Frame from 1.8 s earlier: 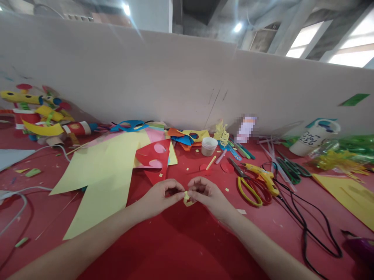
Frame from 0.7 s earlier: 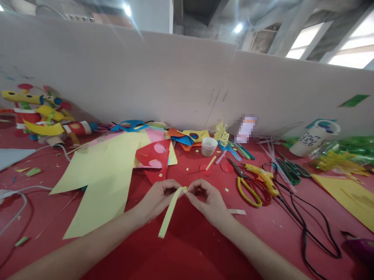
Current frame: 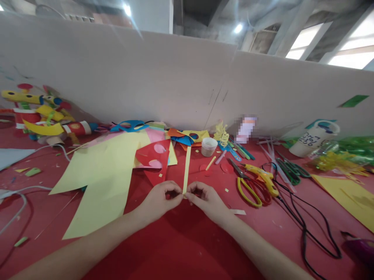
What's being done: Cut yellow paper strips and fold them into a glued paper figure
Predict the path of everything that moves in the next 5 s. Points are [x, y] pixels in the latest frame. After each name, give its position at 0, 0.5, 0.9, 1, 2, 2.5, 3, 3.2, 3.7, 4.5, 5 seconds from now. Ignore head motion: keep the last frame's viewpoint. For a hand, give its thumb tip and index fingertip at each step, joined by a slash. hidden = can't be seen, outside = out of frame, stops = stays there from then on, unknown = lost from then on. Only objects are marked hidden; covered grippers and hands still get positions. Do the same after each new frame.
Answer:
yellow paper strip: [186, 173] [186, 175] [186, 176] [186, 176] [180, 183] [184, 185] [183, 198] [183, 199] [183, 198] [181, 195] [191, 187]
right hand: [186, 195]/[188, 195] [187, 193]/[189, 195] [186, 194]/[188, 196] [186, 194]/[188, 196] [188, 195]/[183, 194] [190, 195]/[189, 196] [187, 192]/[189, 192] [187, 193]/[189, 187] [188, 193]/[189, 188] [188, 199]/[182, 195] [186, 194]/[189, 189]

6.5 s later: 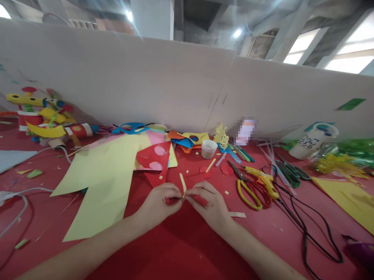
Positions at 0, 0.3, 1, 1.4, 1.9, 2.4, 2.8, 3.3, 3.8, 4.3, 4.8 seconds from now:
yellow paper strip: [183, 185] [183, 189] [179, 217] [179, 215] [180, 215] [178, 213] [178, 214] [176, 207] [183, 195] [185, 191] [182, 187]
right hand: [189, 197]/[185, 196] [191, 196]/[187, 197] [190, 198]/[192, 190] [187, 196]/[192, 194] [186, 196]/[191, 194] [186, 197]/[190, 195] [185, 196]/[190, 195] [188, 199]/[183, 195] [187, 199]/[187, 200] [185, 197]/[187, 195] [186, 198]/[187, 197]

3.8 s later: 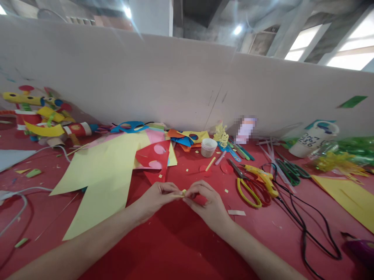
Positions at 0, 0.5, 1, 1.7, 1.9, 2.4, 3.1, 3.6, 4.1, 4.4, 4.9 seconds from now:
yellow paper strip: [182, 194] [184, 190] [181, 186] [186, 185] [186, 185] [183, 195] [180, 203] [181, 202] [184, 192] stops

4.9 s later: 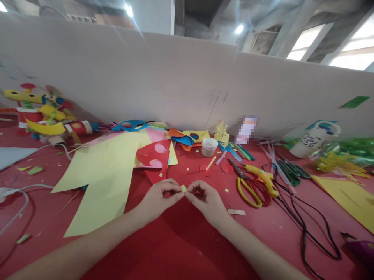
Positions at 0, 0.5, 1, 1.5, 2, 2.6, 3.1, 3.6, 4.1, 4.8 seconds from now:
left hand: [183, 195]/[184, 198] [182, 196]/[183, 199] [182, 195]/[183, 198] [176, 198]/[185, 194] [182, 194]/[185, 191] [184, 195]/[182, 191] [185, 198]/[185, 194] stops

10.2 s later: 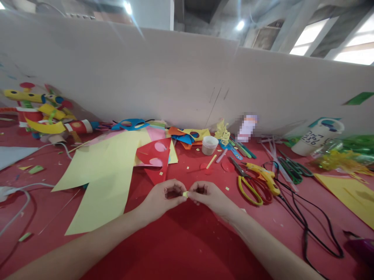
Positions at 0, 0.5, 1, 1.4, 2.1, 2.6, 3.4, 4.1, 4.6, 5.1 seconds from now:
yellow paper strip: [185, 194] [186, 194] [185, 194] [184, 190] [183, 187] [184, 188] [184, 190] stops
left hand: [186, 198]/[185, 195] [186, 198]/[186, 194] [186, 198]/[186, 194] [185, 191]/[183, 194] [183, 189]/[182, 184] [184, 188]/[183, 186] [185, 192]/[182, 190] [186, 193]/[187, 191] [187, 193]/[186, 191] [188, 197]/[188, 190]

